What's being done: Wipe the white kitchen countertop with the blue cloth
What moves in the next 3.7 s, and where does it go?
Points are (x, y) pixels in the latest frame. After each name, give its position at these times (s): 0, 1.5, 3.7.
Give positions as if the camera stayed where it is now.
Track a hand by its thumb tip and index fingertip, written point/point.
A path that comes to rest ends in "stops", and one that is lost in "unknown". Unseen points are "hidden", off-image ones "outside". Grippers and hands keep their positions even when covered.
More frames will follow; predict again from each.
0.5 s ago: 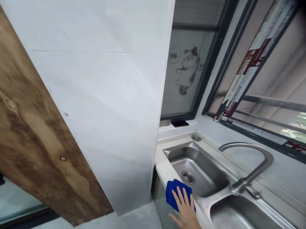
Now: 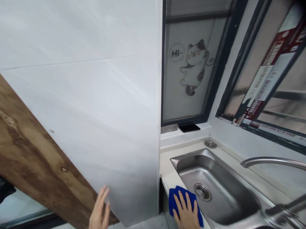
blue cloth: (184, 205) outside hidden
left hand: (108, 204)/(109, 192) (183, 223)/(196, 220) unknown
right hand: (175, 210)/(174, 195) outside unknown

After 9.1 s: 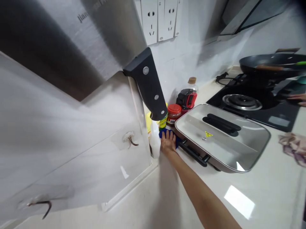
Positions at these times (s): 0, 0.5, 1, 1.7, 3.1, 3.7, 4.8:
blue cloth: (168, 137) (170, 149) (192, 212) outside hidden outside outside
right hand: (161, 139)/(163, 132) (165, 150)/(166, 142) (185, 217)/(182, 197) outside unknown

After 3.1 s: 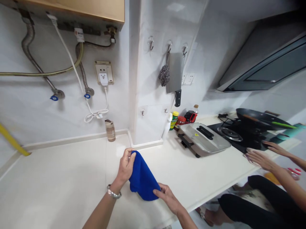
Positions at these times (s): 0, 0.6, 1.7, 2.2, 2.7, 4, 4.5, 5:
blue cloth: (142, 178) (149, 162) (147, 183) (156, 143) (149, 180) (148, 180) (148, 181) (158, 160)
left hand: (134, 154)/(134, 154) (128, 163)/(130, 160) (132, 169)/(133, 170) (135, 145)/(136, 142) (128, 198)/(130, 198) (149, 177)/(149, 169) (148, 177)/(148, 171) (152, 164)/(152, 160)
right hand: (155, 191)/(152, 192) (167, 173)/(164, 168) (164, 173)/(164, 173) (181, 151)/(180, 151) (172, 202)/(168, 202) (161, 182)/(162, 179) (159, 175)/(160, 175) (163, 167)/(159, 161)

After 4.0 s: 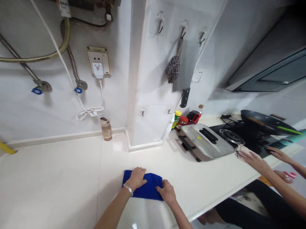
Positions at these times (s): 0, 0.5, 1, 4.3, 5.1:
blue cloth: (145, 185) (145, 188) (158, 168) (207, 182) (135, 190)
left hand: (146, 182)/(147, 173) (146, 183)/(146, 176) (150, 170)/(151, 166) (114, 167)/(107, 159) (110, 170)/(106, 163)
right hand: (159, 187)/(160, 185) (158, 183)/(159, 182) (164, 178)/(160, 169) (200, 182)/(203, 175) (127, 202)/(127, 185)

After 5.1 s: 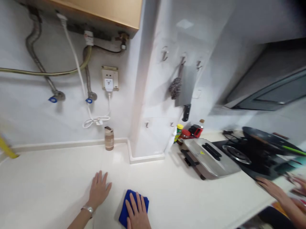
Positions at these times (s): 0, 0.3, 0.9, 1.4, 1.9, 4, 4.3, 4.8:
blue cloth: (134, 207) (122, 190) (122, 154) (120, 159) (128, 197) (95, 159) (95, 153) (94, 167)
left hand: (109, 183)/(105, 174) (101, 184)/(98, 174) (100, 186)/(99, 173) (99, 186)/(98, 174) (99, 185)/(97, 176) (103, 159)/(99, 152) (102, 152)/(99, 146) (102, 167)/(99, 159)
right hand: (125, 221)/(126, 200) (115, 200)/(114, 185) (117, 155)/(120, 148) (115, 162)/(118, 154) (129, 200)/(130, 185) unknown

